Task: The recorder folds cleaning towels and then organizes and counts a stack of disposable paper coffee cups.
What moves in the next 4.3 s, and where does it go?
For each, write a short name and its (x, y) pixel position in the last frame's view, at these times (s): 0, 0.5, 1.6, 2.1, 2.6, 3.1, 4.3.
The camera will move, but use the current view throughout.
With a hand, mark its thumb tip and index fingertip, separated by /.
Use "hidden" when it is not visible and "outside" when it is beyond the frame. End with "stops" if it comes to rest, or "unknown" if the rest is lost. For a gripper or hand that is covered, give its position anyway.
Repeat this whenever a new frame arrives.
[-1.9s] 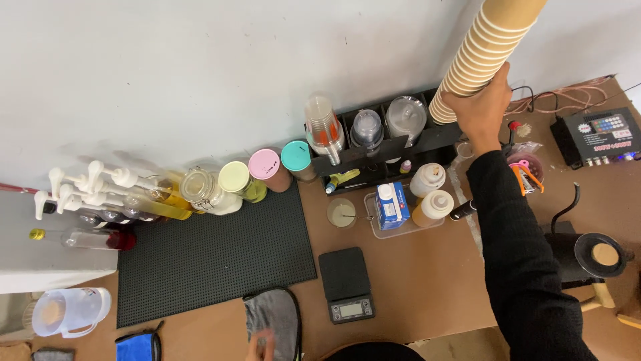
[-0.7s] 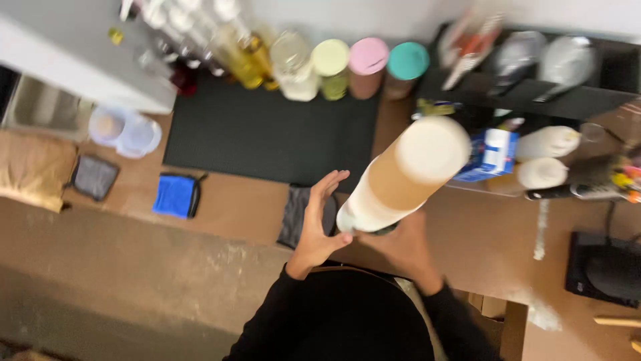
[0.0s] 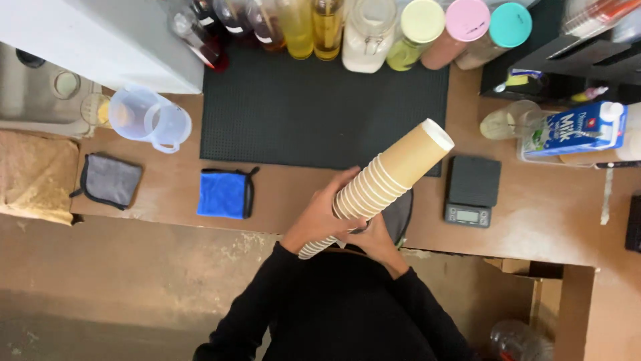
tall stack of brown paper cups: (369, 193) (362, 214) (375, 241) (371, 237) (334, 240) (346, 241) (368, 241)
left hand: (366, 229)/(358, 169) (356, 247)/(363, 197) (373, 273)/(379, 219) (378, 267)/(373, 212) (357, 271)/(345, 220) (372, 267)/(362, 223) (393, 268)/(377, 227)
right hand: (336, 238)/(351, 194) (366, 242)/(370, 226) (439, 230)/(456, 208) (390, 249)/(442, 213) (334, 266)/(369, 218) (359, 261)/(398, 222) (384, 263)/(417, 214)

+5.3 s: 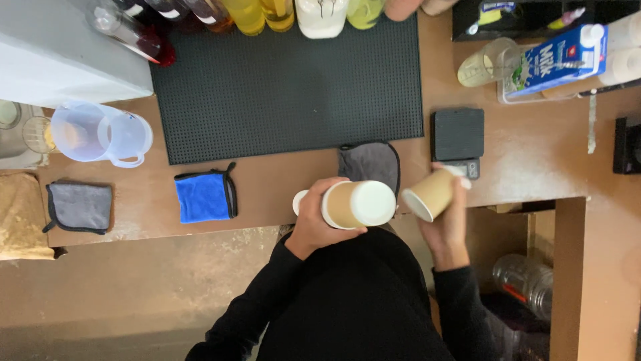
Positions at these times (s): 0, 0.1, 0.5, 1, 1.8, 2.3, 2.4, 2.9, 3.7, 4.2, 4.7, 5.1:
tall stack of brown paper cups: (339, 205) (332, 206) (315, 221) (321, 222) (360, 211) (361, 221) (360, 222) (361, 219) (363, 216) (338, 209) (350, 211) (365, 208)
brown paper cup: (433, 194) (411, 196) (381, 198) (422, 194) (428, 179) (428, 179) (428, 179) (428, 179) (428, 179) (428, 179) (428, 179) hidden
brown paper cup: hidden hidden hidden hidden hidden hidden hidden (409, 226) (538, 227) (440, 184) (430, 185) (435, 179)
left hand: (367, 229)/(340, 184) (360, 231)/(332, 185) (343, 235)/(305, 197) (349, 239)/(312, 198) (387, 230)/(367, 191) (389, 245)/(374, 198) (387, 242)/(374, 198) (391, 240)/(379, 197) (387, 239)/(382, 197) (363, 231)/(343, 187) (375, 232)/(350, 190) (391, 226)/(369, 188)
right hand: (457, 175)/(438, 164) (435, 175)/(407, 173) (382, 185)/(380, 180) (409, 208)/(428, 183) (456, 203)/(452, 157) (375, 249)/(392, 211) (373, 252)/(390, 212) (392, 252)/(402, 206) (548, 260)/(561, 198) (424, 197)/(454, 168) (425, 200)/(441, 168) (420, 240)/(419, 165)

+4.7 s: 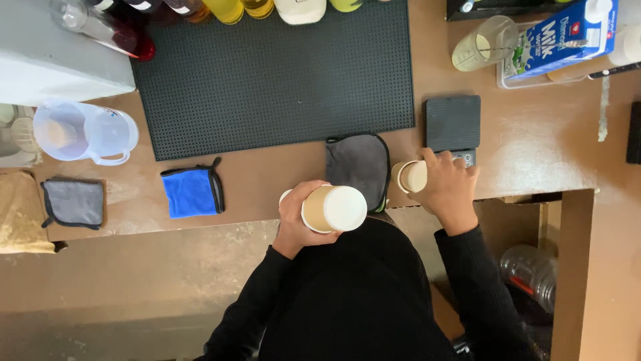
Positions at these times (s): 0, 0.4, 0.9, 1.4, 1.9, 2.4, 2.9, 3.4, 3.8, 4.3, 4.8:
tall stack of brown paper cups: (320, 208) (335, 206) (329, 206) (304, 207) (309, 207) (316, 204) (317, 206) (320, 201) (317, 205) (320, 199) (325, 200)
brown paper cup: hidden hidden (498, 190) (437, 179) (426, 178) (426, 177) (401, 191) (401, 191) (401, 191) hidden hidden
brown paper cup: hidden hidden hidden hidden hidden hidden (345, 206) (473, 185) (436, 197) (425, 185) (406, 188)
left hand: (347, 229)/(321, 186) (363, 224)/(338, 184) (357, 223)/(341, 185) (331, 232)/(313, 184) (335, 231)/(314, 183) (341, 227)/(317, 184) (348, 226)/(331, 185) (343, 222)/(325, 179) (343, 223)/(320, 184) (344, 216)/(321, 179) (349, 222)/(334, 181)
right hand: (409, 192)/(426, 158) (384, 241)/(387, 161) (558, 210)/(507, 151) (419, 195)/(454, 167) (416, 188)/(440, 147) (418, 189)/(435, 157) (345, 225)/(357, 172) (520, 187)/(504, 145) (413, 199)/(462, 174) (419, 202)/(438, 167) (367, 233)/(389, 174)

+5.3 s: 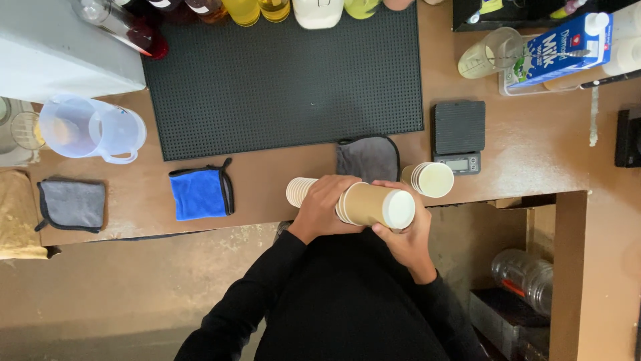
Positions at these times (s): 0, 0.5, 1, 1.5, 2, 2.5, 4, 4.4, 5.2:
tall stack of brown paper cups: (347, 201) (335, 195) (338, 194) (338, 194) (324, 197) (321, 199) (334, 202) (325, 198) (321, 202)
brown paper cup: (379, 206) (469, 181) (446, 189) (429, 180) (429, 180) (429, 180) hidden hidden hidden
brown paper cup: hidden hidden hidden hidden (387, 201) (431, 205) (435, 186) stops
nested pair of brown paper cups: hidden hidden hidden hidden hidden hidden (362, 204) (443, 199) (469, 209)
left hand: (370, 223)/(360, 183) (361, 213)/(345, 174) (364, 213)/(347, 174) (366, 215)/(348, 172) (353, 220)/(342, 180) (343, 218)/(329, 181) (355, 221)/(342, 186) (353, 211)/(334, 178) (351, 221)/(328, 178)
right hand: (366, 228)/(386, 185) (463, 184)/(502, 164) (431, 205)/(456, 180) (390, 214)/(409, 163) (379, 216)/(396, 190) (413, 219)/(445, 192) (336, 221)/(355, 185) (448, 216)/(442, 169) (439, 220)/(494, 204)

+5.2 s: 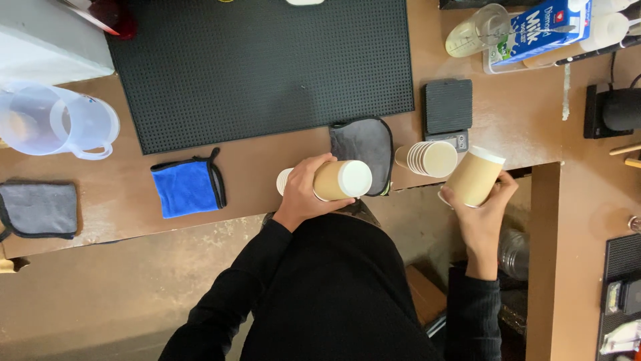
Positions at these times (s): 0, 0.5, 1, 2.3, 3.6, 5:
nested pair of brown paper cups: (473, 178) (463, 177) (458, 167) (453, 163) hidden hidden
brown paper cup: hidden hidden hidden (524, 162) (459, 168) hidden
right hand: (442, 191)/(494, 171) (442, 194)/(481, 170) (428, 185)/(471, 144) (538, 163)/(544, 124) (441, 185)/(489, 140) (505, 178)/(501, 150)

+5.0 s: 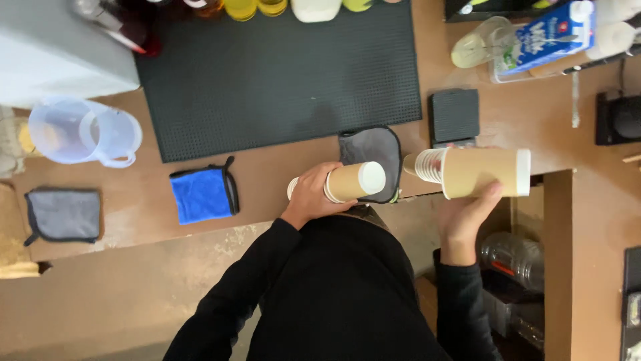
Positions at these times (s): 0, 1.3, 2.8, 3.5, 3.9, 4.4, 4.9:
brown paper cup: (485, 172) (495, 182) (473, 166) (473, 166) (473, 166) hidden hidden
brown paper cup: hidden hidden (442, 170) (435, 185) (514, 180) (486, 178) (469, 169)
right hand: (500, 184)/(497, 157) (469, 187)/(523, 164) (437, 173)/(449, 158) (421, 203)/(447, 166) (491, 194)/(555, 168) (462, 189)/(519, 146) (356, 197)/(375, 153)

